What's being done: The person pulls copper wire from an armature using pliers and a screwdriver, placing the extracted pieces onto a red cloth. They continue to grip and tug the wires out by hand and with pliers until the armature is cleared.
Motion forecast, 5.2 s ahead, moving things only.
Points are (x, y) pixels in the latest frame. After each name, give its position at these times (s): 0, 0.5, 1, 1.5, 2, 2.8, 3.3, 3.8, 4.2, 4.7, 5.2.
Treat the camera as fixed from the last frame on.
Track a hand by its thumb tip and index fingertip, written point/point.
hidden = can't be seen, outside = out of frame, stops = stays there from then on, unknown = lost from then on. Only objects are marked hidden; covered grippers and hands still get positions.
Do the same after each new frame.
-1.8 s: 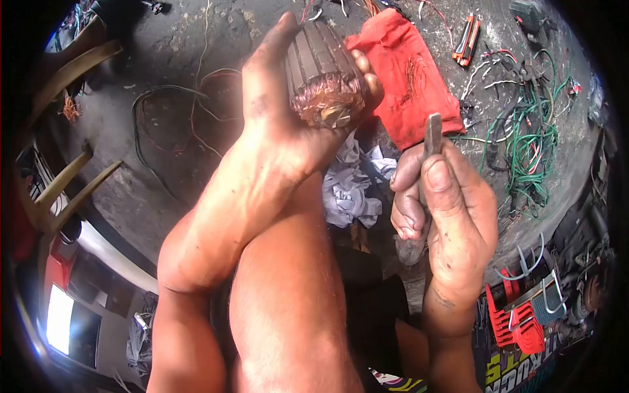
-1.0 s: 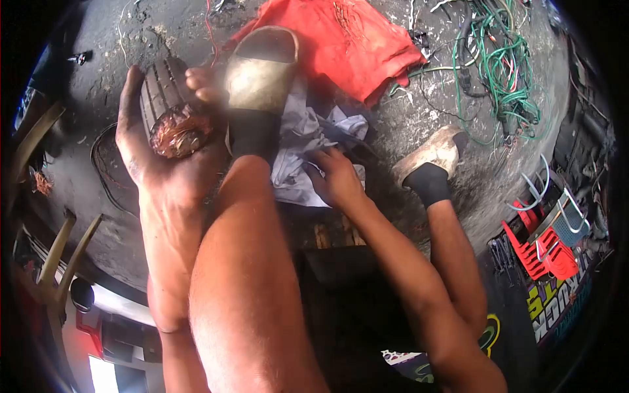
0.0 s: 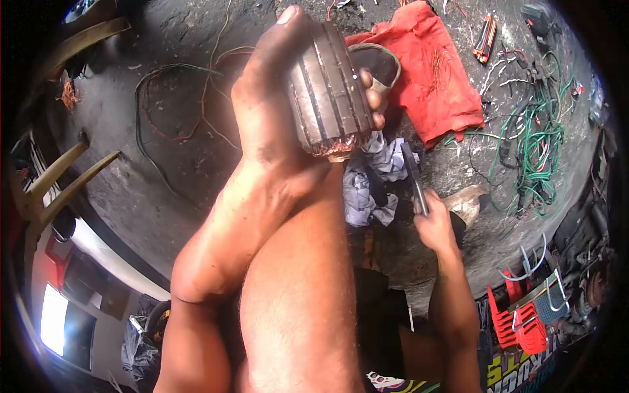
motor armature with copper windings: (329, 90) (323, 81) (326, 80) (328, 82) (306, 85) (315, 56) (284, 73) (299, 61) (285, 67) (302, 70) (298, 67)
dark-handled flat screwdriver: (374, 183) (374, 183) (374, 183) (374, 183) (374, 183) (374, 183) (374, 183) (374, 183) (374, 184) (417, 140) (360, 88)
steel pliers: (416, 179) (397, 196) (385, 209) (390, 200) (378, 205) (427, 175) (410, 189) (415, 181) (420, 184) hidden hidden
left hand: (261, 38)/(338, 44) (221, 7)/(328, 8) outside/(333, 26) (260, 3)/(341, 31) (259, 20)/(311, 32) outside (279, 29)/(294, 38) (291, 43)/(283, 39) (289, 83)/(273, 52) (297, 84)/(310, 46) (304, 77)/(304, 42)
right hand: (423, 215)/(417, 201) (408, 272)/(380, 210) (408, 291)/(373, 220) (423, 270)/(391, 216) (410, 255)/(399, 244) (469, 236)/(458, 186) (425, 218)/(420, 196) (381, 197)/(392, 179) (377, 199)/(386, 180) (434, 170)/(439, 142) (383, 112)/(381, 85)

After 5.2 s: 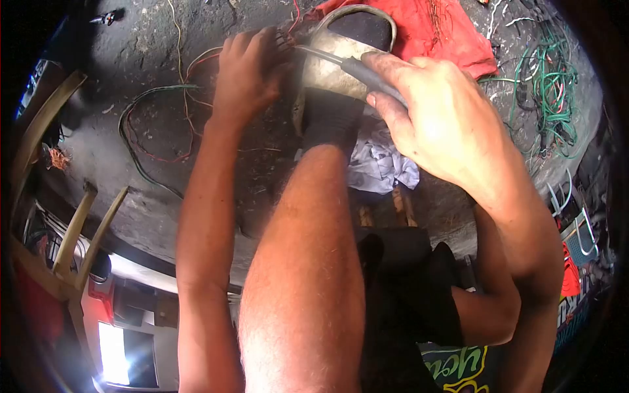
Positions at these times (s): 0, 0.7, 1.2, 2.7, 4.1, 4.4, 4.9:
dark-handled flat screwdriver: (356, 69) (330, 61) (325, 63) (314, 60) (318, 34) (365, 60) (446, 139)
left hand: (287, 62)/(273, 24) (287, 63)/(272, 25) (294, 68)/(267, 42) (298, 61)/(269, 41) (299, 60)/(271, 28) (297, 60)/(271, 28) (290, 64)/(266, 31)
right hand: (390, 95)/(380, 61) (350, 64)/(355, 55) (359, 97)/(355, 63) (357, 91)/(358, 54) (358, 110)/(362, 72) (360, 105)/(368, 78) (391, 150)/(408, 115)

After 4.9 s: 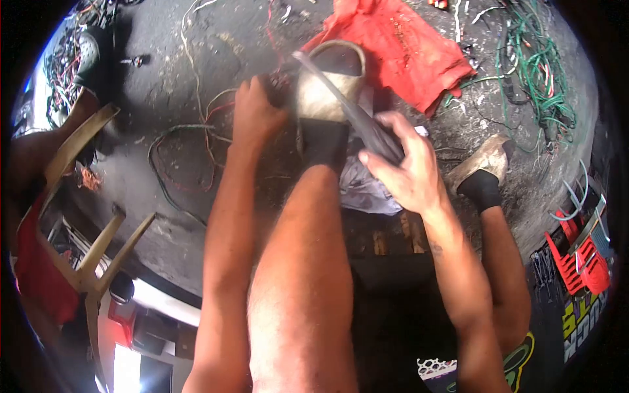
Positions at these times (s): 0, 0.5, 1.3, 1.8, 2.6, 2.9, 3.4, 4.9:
motor armature with copper windings: (276, 90) (239, 130) (364, 81) (373, 89) (356, 117) (345, 120) (338, 112) (304, 92)
dark-handled flat screwdriver: (354, 112) (403, 165) (405, 171) stops
orange and black cutters: (438, 4) (438, 4) outside (450, 1) (431, 183) (406, 186) (355, 185) (402, 100)
left hand: (287, 100)/(264, 74) (231, 116)/(250, 75) (420, 127)/(377, 49) (413, 141)/(370, 46) (381, 146)/(327, 66) (374, 146)/(316, 71) (374, 134)/(317, 76) (341, 99)/(261, 56)
right hand: (365, 156)/(378, 124) (409, 173)/(408, 157) outside (458, 23)/(442, 6) (448, 228)/(444, 210) (438, 223)/(424, 210) (421, 197)/(376, 198) (419, 140)/(370, 157)

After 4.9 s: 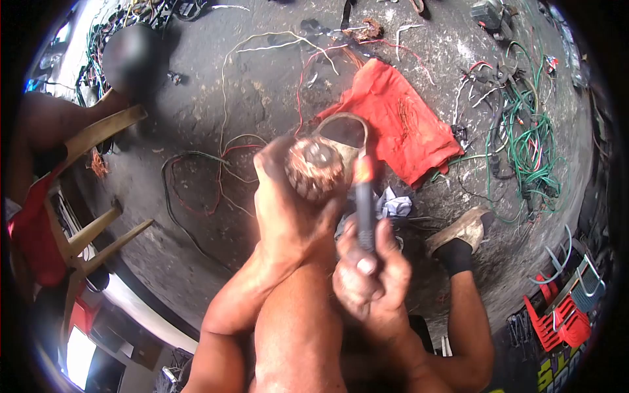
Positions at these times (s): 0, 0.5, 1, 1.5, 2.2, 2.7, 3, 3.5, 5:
motor armature with copper windings: (314, 169) (299, 169) (285, 162) (301, 180) (321, 199) (315, 203) (320, 202) (321, 198) (326, 190)
steel pliers: (418, 221) (418, 221) (418, 221) (418, 221) (413, 225) (430, 233) (444, 250) (398, 251) (413, 197)
orange and black cutters: (366, 206) (444, 206) (451, 189) (469, 190) (432, 189) stops
left hand: (340, 177)/(290, 136) (330, 184)/(295, 143) (326, 172)/(298, 138) (322, 181)/(301, 149) (348, 236)/(339, 168) (339, 244)/(332, 178) (344, 240)/(333, 175) (343, 232)/(324, 158) (338, 250)/(330, 155)
right hand: (388, 217)/(350, 225) (441, 209)/(442, 209) (445, 193)/(445, 192) (456, 195)/(456, 184) (418, 233)/(418, 213) (445, 255)/(447, 242) (457, 287)/(454, 282) (452, 298)/(433, 281) (514, 225)/(526, 170)

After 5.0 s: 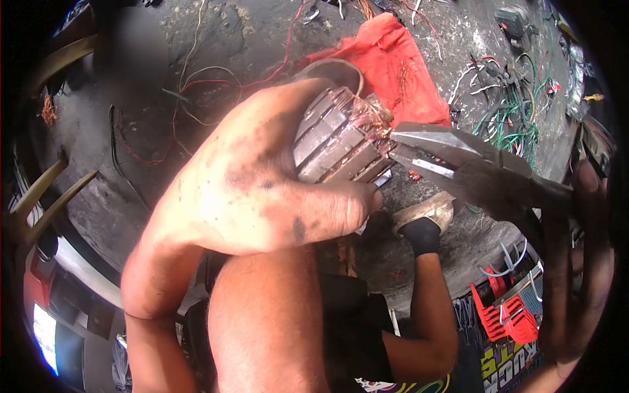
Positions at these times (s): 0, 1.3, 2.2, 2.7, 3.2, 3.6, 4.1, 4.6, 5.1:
motor armature with copper windings: (342, 138) (353, 138) (245, 41) (251, 83) (264, 96) (291, 96) (297, 99) (299, 102) (313, 93)
steel pliers: (486, 175) (479, 187) (474, 231) (432, 133) (438, 169) (404, 217) (384, 230) (372, 194) (375, 186)
left hand: (351, 228)/(350, 92) (341, 204)/(361, 103) outside/(241, 10) (227, 31)/(260, 47) (228, 38)/(292, 60) (204, 28)/(320, 44) (226, 33)/(320, 49) (247, 39)/(318, 49) (298, 20)/(300, 57)
right hand: (552, 230)/(572, 181) (538, 237)/(544, 214) (505, 269)/(503, 253) (438, 161)/(434, 147) (437, 208)/(426, 184) (409, 280)/(392, 253) (391, 286)/(376, 256) (396, 253)/(391, 210) (402, 249)/(397, 208)

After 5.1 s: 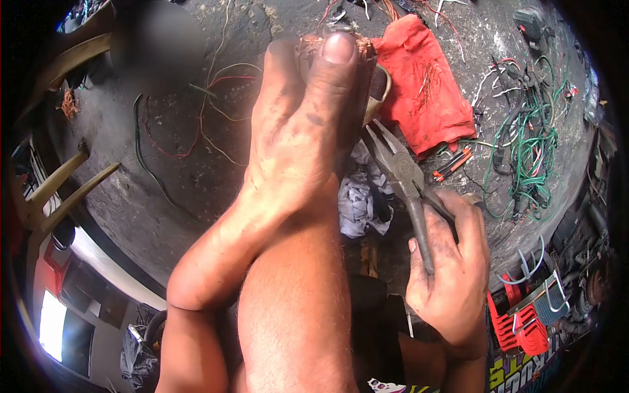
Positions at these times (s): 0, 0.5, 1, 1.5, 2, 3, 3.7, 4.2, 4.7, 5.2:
motor armature with copper windings: (354, 88) (328, 91) (328, 88) (330, 89) (331, 90) (327, 94) (324, 95) (325, 94) (311, 105) (325, 109)
steel pliers: (408, 182) (422, 171) (417, 183) (418, 187) (408, 192) (400, 190) (396, 188) (391, 187) (454, 201) (441, 195)
left hand: (345, 19)/(338, 54) (289, 22)/(332, 44) (275, 42)/(342, 53) (273, 38)/(343, 54) (275, 39)/(341, 55) (279, 61)/(346, 68) (278, 63)/(344, 72) (278, 60)/(343, 74) (363, 144)/(336, 83) (371, 162)/(338, 65)
right hand: (429, 246)/(426, 205) (442, 224)/(437, 207) (419, 239)/(418, 227) (418, 243)/(418, 232) (407, 253)/(407, 240) (401, 254)/(401, 238) (397, 255)/(397, 237) (397, 255)/(395, 237) (444, 257)/(443, 241) (461, 245)/(454, 220)

